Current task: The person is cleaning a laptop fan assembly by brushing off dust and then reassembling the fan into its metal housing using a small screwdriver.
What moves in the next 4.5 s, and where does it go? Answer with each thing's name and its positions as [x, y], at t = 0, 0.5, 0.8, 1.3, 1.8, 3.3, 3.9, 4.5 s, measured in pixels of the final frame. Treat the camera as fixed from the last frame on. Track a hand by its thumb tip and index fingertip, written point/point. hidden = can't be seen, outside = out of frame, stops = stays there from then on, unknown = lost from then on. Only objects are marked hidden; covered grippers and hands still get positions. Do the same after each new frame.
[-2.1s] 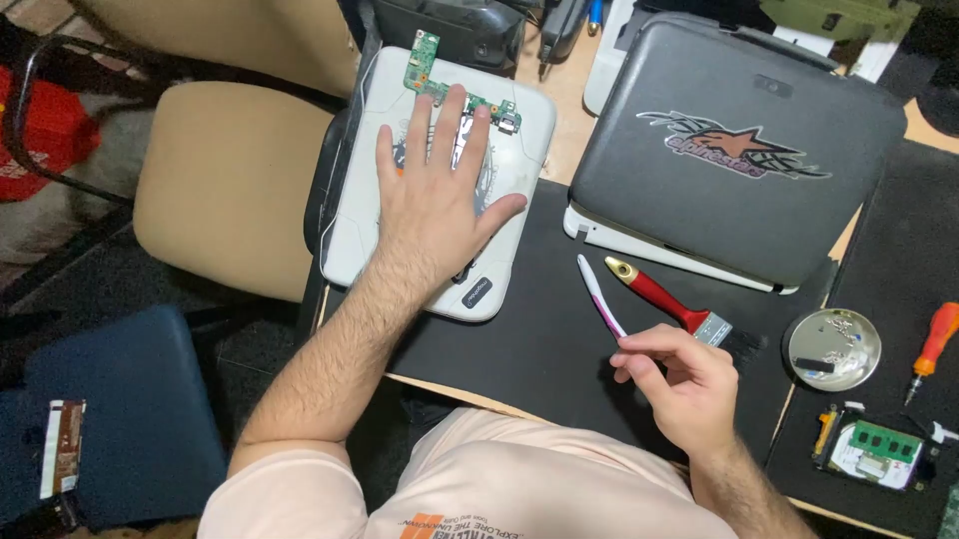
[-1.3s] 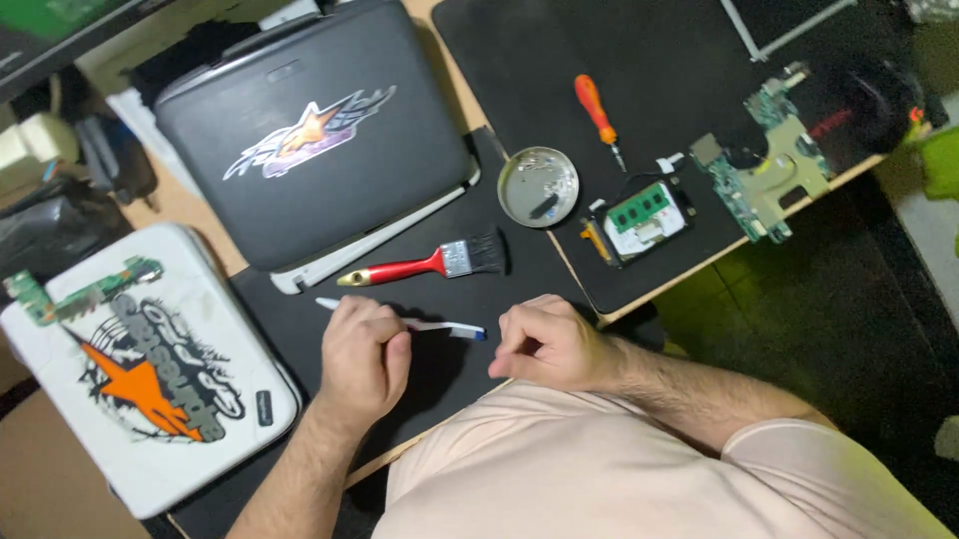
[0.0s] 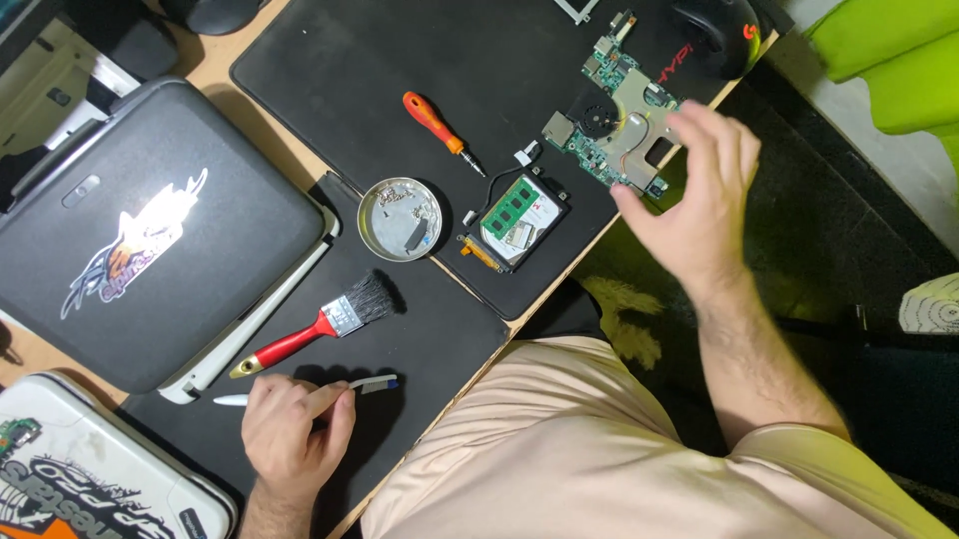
white and pink toothbrush: [307, 394] [309, 392] [307, 393] [304, 390] [291, 372] [281, 361] stops
silver metal fan housing plate: [635, 127] [635, 127] [643, 129] [585, 176] [335, 400] [250, 494] [291, 429] [273, 450]
small black laptop fan: [593, 114] [593, 114] [599, 117] [538, 165] [315, 425] [247, 502] [276, 445] [264, 459]
orange-handled screwdriver: [437, 129] [437, 129] [437, 129] [437, 129] [437, 129] [437, 129] [437, 105] [359, 329]
left hand: [347, 382]/[340, 391] [357, 376]/[349, 384] [356, 376]/[348, 384] [348, 412]/[313, 435] [313, 366]/[295, 361] [298, 487]/[314, 465] [309, 424]/[281, 414] [314, 445]/[286, 425]
right hand: [613, 182]/[669, 116] [630, 186]/[676, 112] [636, 181]/[679, 116] [599, 219]/[651, 163] [417, 406]/[413, 348] [386, 332]/[380, 296] [447, 118]/[435, 80] [369, 345]/[325, 293]

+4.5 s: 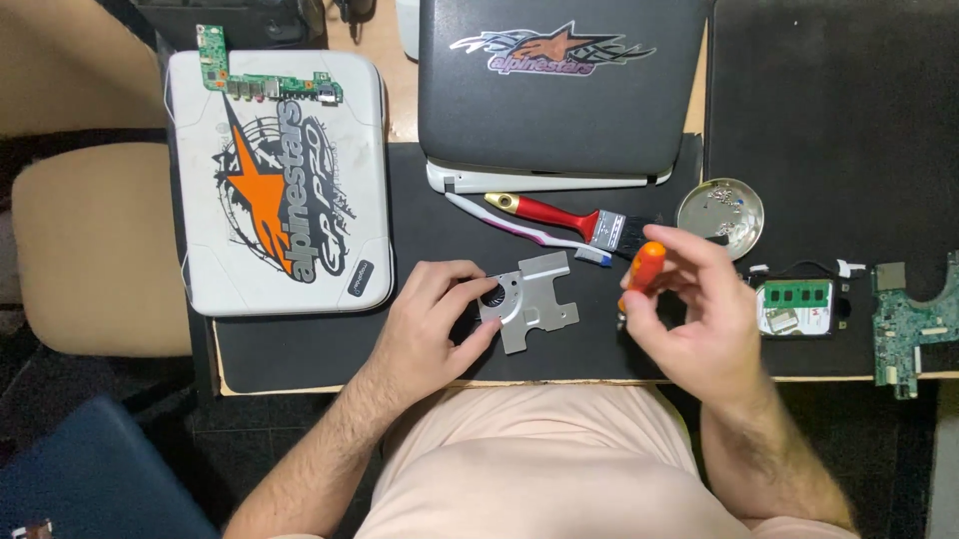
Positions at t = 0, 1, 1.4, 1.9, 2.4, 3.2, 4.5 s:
silver metal fan housing plate: [532, 301] [523, 303] [523, 303] [517, 302] [519, 306] [518, 310] [512, 322]
small black laptop fan: [489, 295] [489, 297] [489, 297] [489, 298] [489, 298] [489, 299] [454, 322]
orange-handled screwdriver: [643, 275] [549, 292] [543, 304] [526, 305] [547, 314] [556, 294] [540, 303]
left hand: [496, 317]/[496, 283] [494, 313]/[492, 284] [493, 313]/[491, 285] [494, 313]/[492, 287] [493, 314]/[491, 286] [487, 328]/[497, 280] [485, 338]/[492, 265]
right hand: [628, 292]/[653, 227] [532, 298]/[566, 266] [523, 301]/[555, 291] [517, 321]/[515, 302] [541, 326]/[543, 286] [581, 290]/[547, 277] [522, 343]/[516, 282]

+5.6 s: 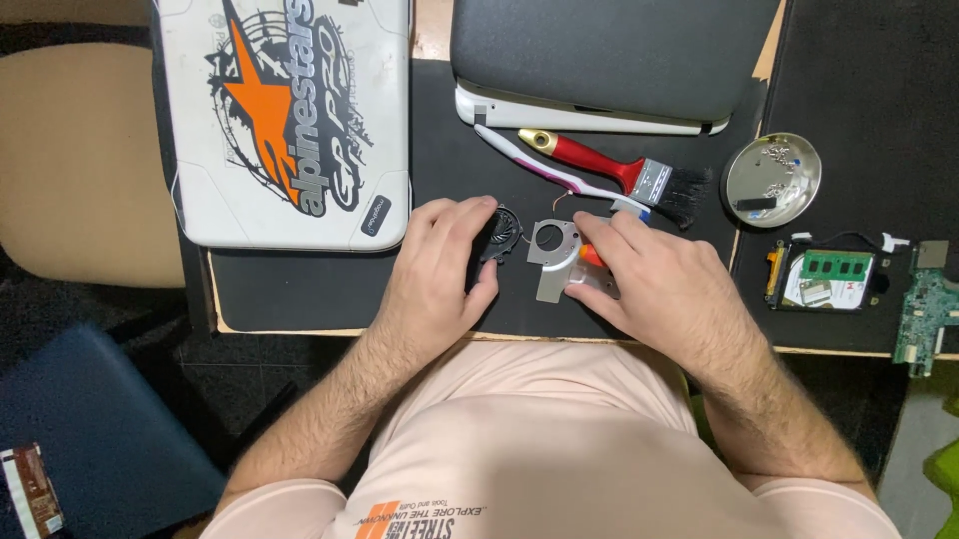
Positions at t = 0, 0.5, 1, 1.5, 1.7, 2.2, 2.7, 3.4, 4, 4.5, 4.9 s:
silver metal fan housing plate: [563, 260] [584, 255] stops
small black laptop fan: [496, 237] [504, 242] [520, 220] [582, 171] [574, 161] [575, 164] [589, 185] [581, 182] [564, 160] [563, 156] [562, 147]
orange-handled screwdriver: [592, 256] [688, 194] [810, 47] stops
red-handled paintbrush: [613, 169] [613, 169] [613, 169] [613, 169] [617, 129] [667, 151] [678, 146] [672, 149] [813, 65] [811, 96] [784, 133]
left hand: [483, 257]/[495, 200] [465, 270]/[502, 226] [534, 226]/[517, 207] [565, 179]/[529, 57] [553, 162]/[550, 111] [549, 173]/[508, 86] [573, 198]/[586, 158] [575, 190]/[597, 203] [564, 177]/[572, 195] [559, 169]/[569, 185] [552, 162]/[567, 177]
right hand: [578, 291]/[579, 222] [688, 208]/[676, 157] [800, 60]/[818, 43] [617, 175]/[607, 146] [626, 155]/[616, 120] [600, 184]/[611, 161] [611, 172]/[604, 166] [602, 167]/[605, 155] [836, 72]/[736, 129] [772, 86]/[732, 97] [722, 145]/[718, 117]

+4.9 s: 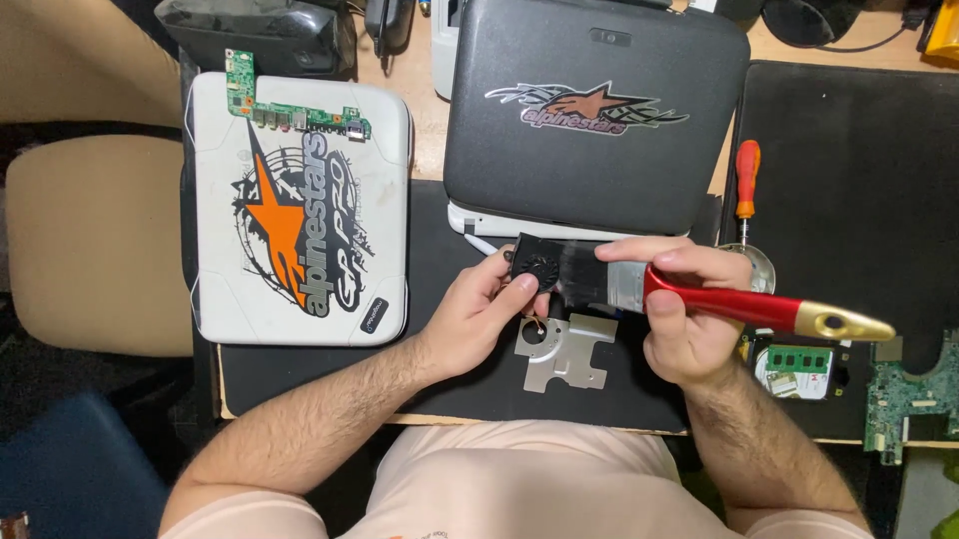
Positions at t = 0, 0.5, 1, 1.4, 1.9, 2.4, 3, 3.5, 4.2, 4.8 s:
small black laptop fan: [538, 264] [534, 272] [529, 276] [521, 274] [520, 270] [514, 266] [534, 289] [525, 262] [524, 271] [525, 278]
red-handled paintbrush: [704, 301] [647, 338] [642, 351] [654, 379] [645, 400] [631, 409] [629, 319] [700, 297] [639, 353] [652, 376]
left hand: [529, 277]/[543, 289] [521, 278]/[542, 293] [521, 272]/[538, 294] [501, 269]/[518, 291] [498, 267]/[510, 292] [504, 259]/[523, 281] [527, 275]/[537, 306] [528, 278]/[546, 278] [508, 271]/[513, 280] [516, 270]/[517, 284]
right hand: [663, 292]/[662, 263] [603, 324]/[594, 309] [599, 334]/[583, 317] [616, 368]/[596, 339] [590, 386]/[570, 348] [590, 404]/[562, 368] [554, 299]/[608, 322] [685, 284]/[646, 296] [609, 356]/[575, 326] [627, 374]/[593, 338]

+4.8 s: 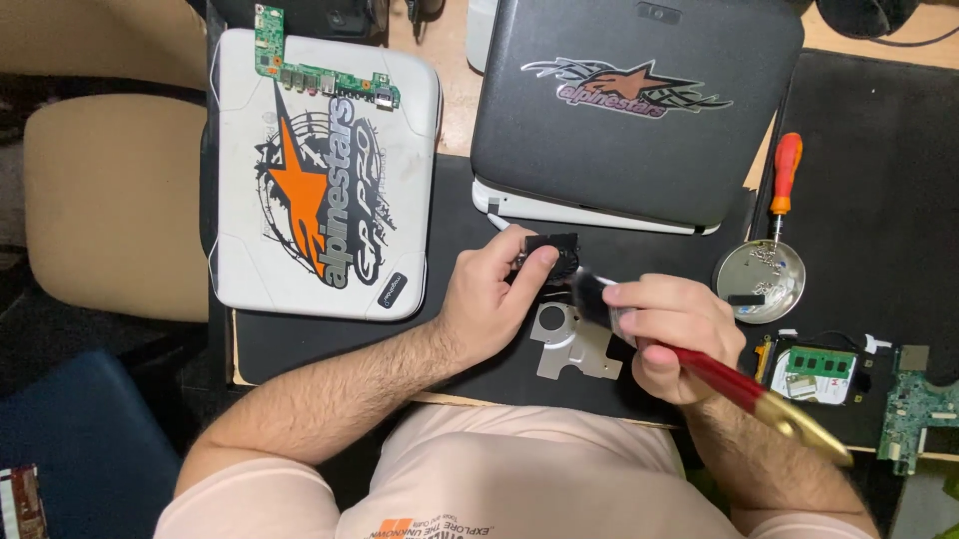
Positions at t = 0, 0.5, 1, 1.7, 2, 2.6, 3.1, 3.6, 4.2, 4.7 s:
small black laptop fan: [551, 259] [552, 257] [570, 262] [569, 280] [565, 281] [581, 285] [580, 283] [578, 281] [579, 286] [580, 276]
red-handled paintbrush: [695, 364] [695, 347] [738, 323] [708, 313] [710, 314] [674, 272] [712, 303] [757, 306] [754, 259] [683, 258]
left hand: [543, 250]/[542, 265] [542, 242]/[553, 259] [561, 262]/[556, 286] [563, 274]/[556, 310] [566, 274]/[555, 310] [578, 304]/[578, 305] [571, 294]/[577, 299] [572, 292]/[559, 309] [573, 290]/[572, 303] [574, 291]/[584, 303]
right hand: [655, 362]/[620, 324] [649, 343]/[619, 317] [702, 321]/[676, 301] [651, 314]/[627, 307] [654, 315]/[630, 308] [604, 265]/[605, 283] [669, 302]/[650, 293] [727, 306]/[701, 285] [710, 244]/[689, 238] [613, 259]/[617, 267]

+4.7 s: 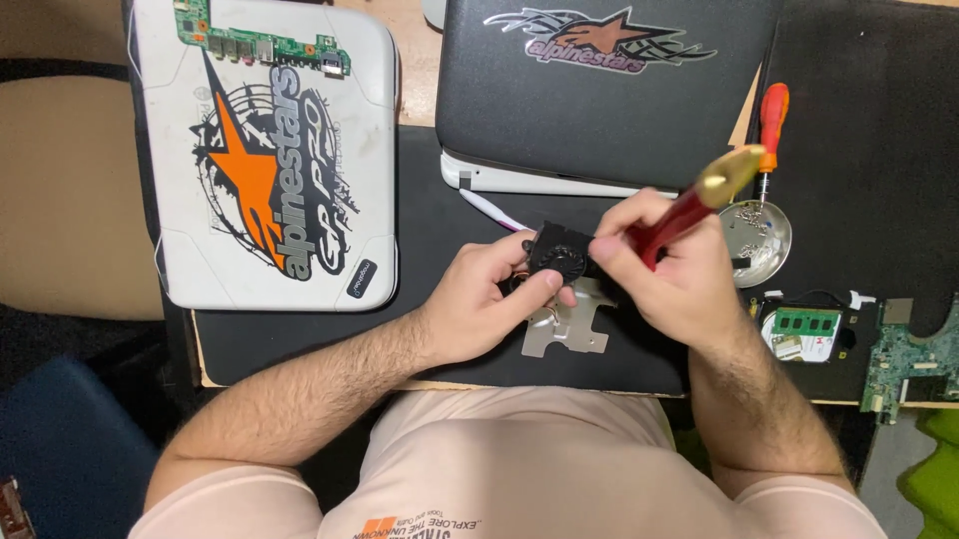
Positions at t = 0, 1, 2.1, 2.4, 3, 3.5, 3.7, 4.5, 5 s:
red-handled paintbrush: [667, 228] [706, 269] [741, 243] [741, 259] [713, 254] [749, 217] [671, 262] [762, 262] [716, 245]
left hand: [554, 271]/[565, 282] [551, 269]/[560, 295] [544, 260]/[534, 282] [549, 266]/[540, 283] [555, 279]/[543, 298] [549, 273]/[552, 290] [546, 265]/[556, 298] [553, 266]/[513, 284] [552, 272]/[501, 291]
right hand: [593, 234]/[597, 241] [642, 277]/[626, 261] [702, 239]/[681, 227] [689, 248]/[667, 236] [663, 245]/[645, 235] [704, 213]/[676, 208] [579, 256]/[589, 267] [725, 259]/[692, 239] [665, 242]/[647, 232]

